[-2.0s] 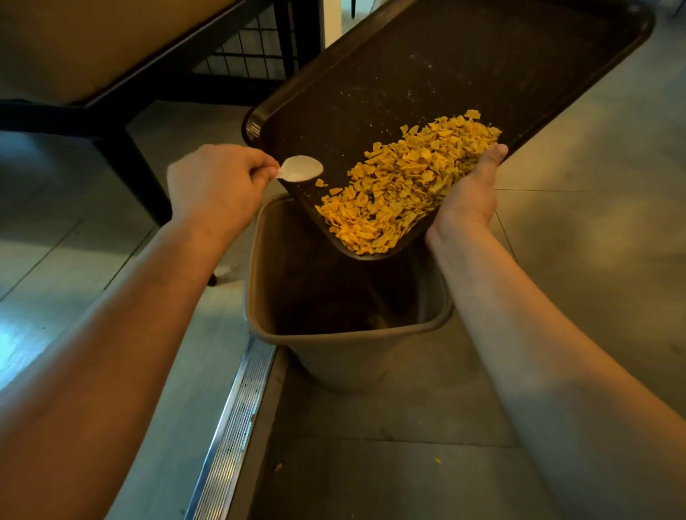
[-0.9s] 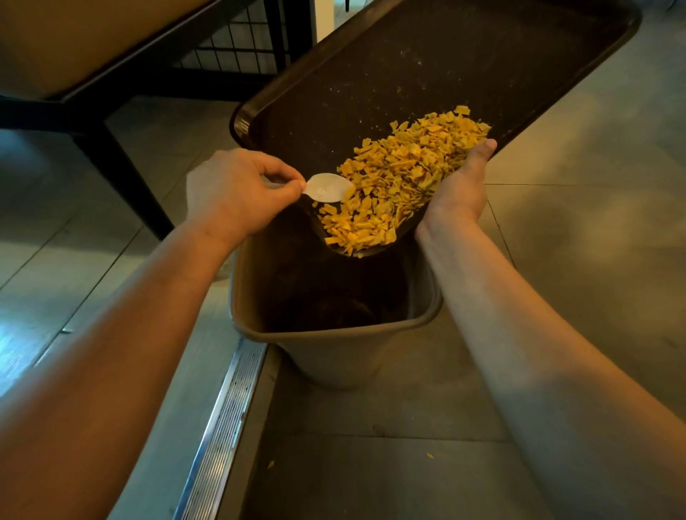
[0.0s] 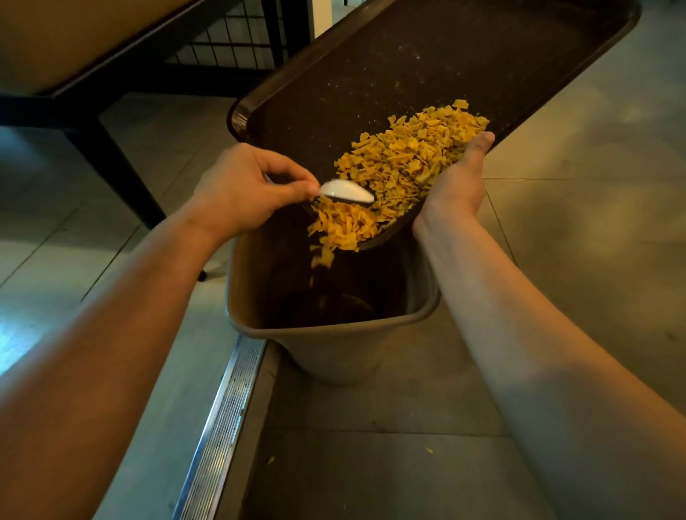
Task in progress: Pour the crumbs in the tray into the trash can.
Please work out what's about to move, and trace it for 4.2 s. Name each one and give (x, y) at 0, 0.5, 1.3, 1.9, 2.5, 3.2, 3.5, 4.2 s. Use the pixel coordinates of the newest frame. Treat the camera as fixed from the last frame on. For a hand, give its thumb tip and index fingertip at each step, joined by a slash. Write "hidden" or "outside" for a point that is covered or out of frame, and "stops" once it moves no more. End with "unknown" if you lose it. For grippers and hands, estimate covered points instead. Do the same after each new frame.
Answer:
white plastic spoon: (345, 191) (331, 198) (313, 188) (322, 197) (305, 179) (324, 189) (321, 206) (354, 199)
left hand: (322, 187)/(325, 183) (306, 192)/(306, 195) (287, 175)/(285, 179) (292, 187)/(292, 188) (284, 175)/(272, 171) (295, 179)/(285, 180) (298, 203)/(289, 201) (331, 203)/(323, 200)

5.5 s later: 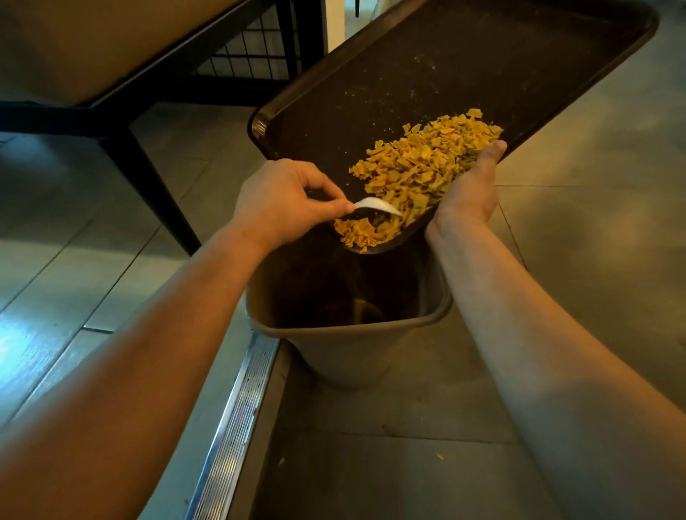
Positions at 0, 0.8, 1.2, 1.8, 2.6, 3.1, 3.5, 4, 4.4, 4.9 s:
white plastic spoon: (375, 204) (357, 188) (355, 201) (377, 206) (370, 200) (338, 199) (351, 183) (362, 218) (385, 212) (323, 190)
left hand: (354, 205)/(348, 202) (327, 191)/(332, 188) (332, 197)/(329, 194) (355, 206)/(346, 207) (343, 211)/(346, 203) (311, 205)/(314, 201) (320, 186)/(318, 184) (344, 221)/(335, 221) (359, 217)/(356, 209) (298, 187)/(292, 179)

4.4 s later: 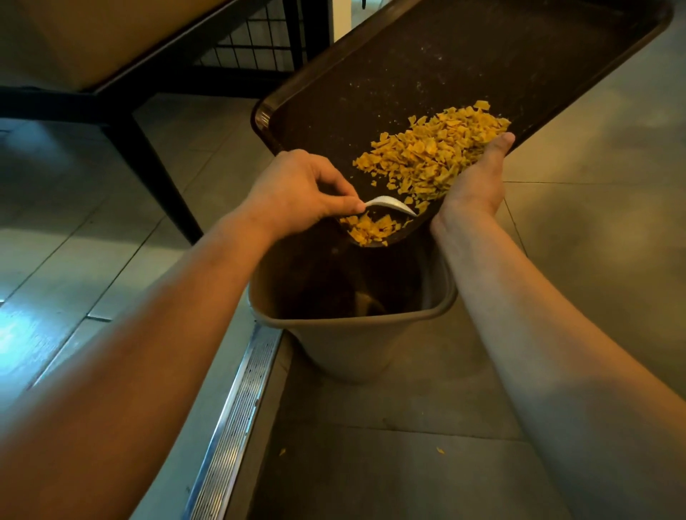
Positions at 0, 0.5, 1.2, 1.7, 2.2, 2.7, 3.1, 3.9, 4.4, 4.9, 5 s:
dark brown tray: (451, 89) (452, 88) (453, 85) stops
white plastic spoon: (390, 204) (328, 181) (323, 189) (368, 182) (317, 180) (332, 214) (372, 213) (359, 205) (322, 195) (344, 211) (333, 184)
left hand: (363, 209)/(361, 200) (302, 178)/(296, 170) (299, 185)/(295, 174) (338, 188)/(340, 178) (291, 171)/(287, 167) (313, 203)/(306, 200) (345, 213)/(342, 209) (332, 208)/(329, 207) (299, 178)/(295, 174) (317, 187)/(313, 189) (312, 175)/(306, 179)

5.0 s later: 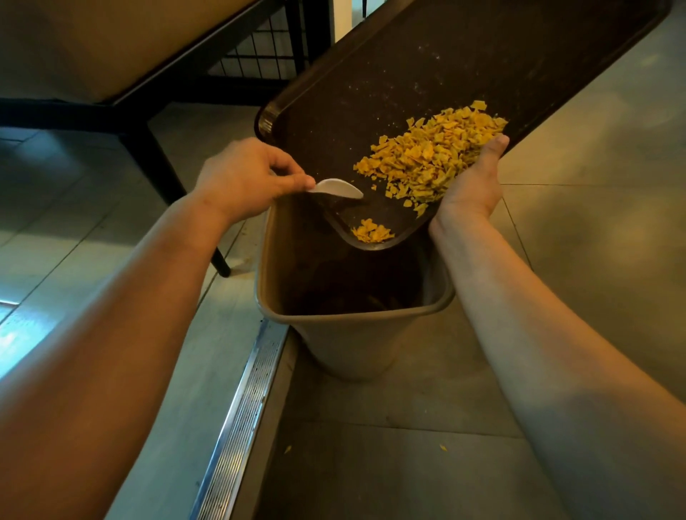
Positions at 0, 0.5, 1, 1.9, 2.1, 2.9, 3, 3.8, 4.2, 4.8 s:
white plastic spoon: (337, 188) (358, 225) (355, 225) (343, 218) (358, 224) (355, 223) (349, 224) (392, 171) (382, 189) (381, 202)
pile of yellow crumbs: (430, 154) (430, 155) (428, 154) (430, 155) (428, 154) (429, 154) (429, 154) (427, 165) stops
left hand: (316, 179)/(310, 182) (332, 212)/(333, 213) (332, 213)/(331, 216) (324, 203)/(316, 200) (338, 204)/(334, 206) (334, 207)/(326, 205) (332, 206)/(326, 205) (359, 176)/(363, 169) (351, 185)/(355, 186) (353, 204)/(355, 202)

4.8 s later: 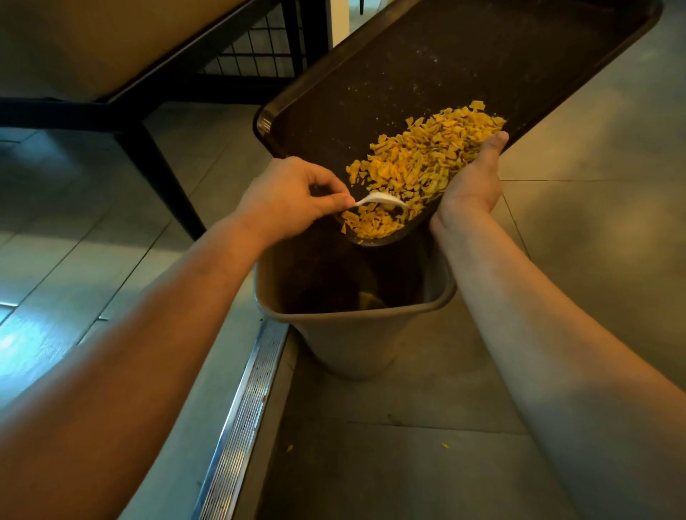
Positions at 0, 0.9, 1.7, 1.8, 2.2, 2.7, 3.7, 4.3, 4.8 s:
white plastic spoon: (381, 198) (344, 195) (329, 187) (327, 193) (358, 191) (360, 193) (355, 223) (351, 195) (336, 199)
left hand: (352, 200)/(354, 198) (319, 191)/(320, 191) (308, 178)/(296, 175) (309, 181)/(292, 179) (335, 183)/(322, 182) (340, 185)/(329, 182) (333, 211)/(327, 204) (333, 189)/(319, 188) (320, 188)/(303, 185)

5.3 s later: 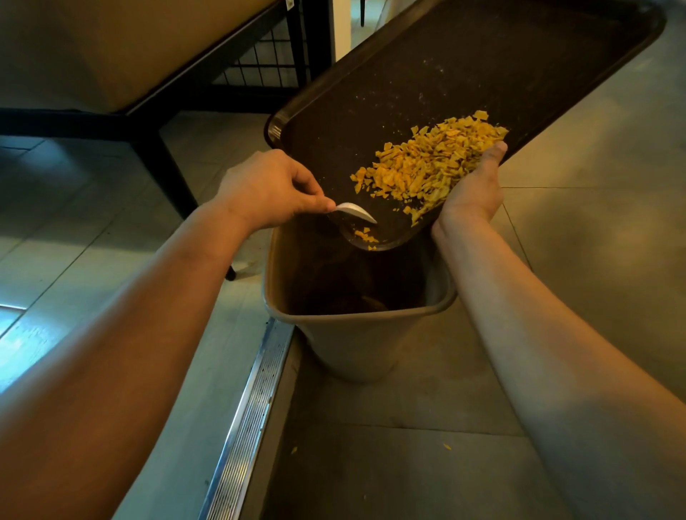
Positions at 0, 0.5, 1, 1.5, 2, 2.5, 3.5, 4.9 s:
white plastic spoon: (356, 211) (349, 224) (360, 228) (362, 222) (374, 174) (351, 164) (363, 207) (349, 214)
left hand: (336, 203)/(326, 203) (330, 209)/(322, 209) (345, 215)/(332, 213) (343, 212)/(333, 212) (345, 181)/(346, 178) (320, 177)/(329, 171) (328, 203)/(334, 203) (318, 198)/(329, 194)

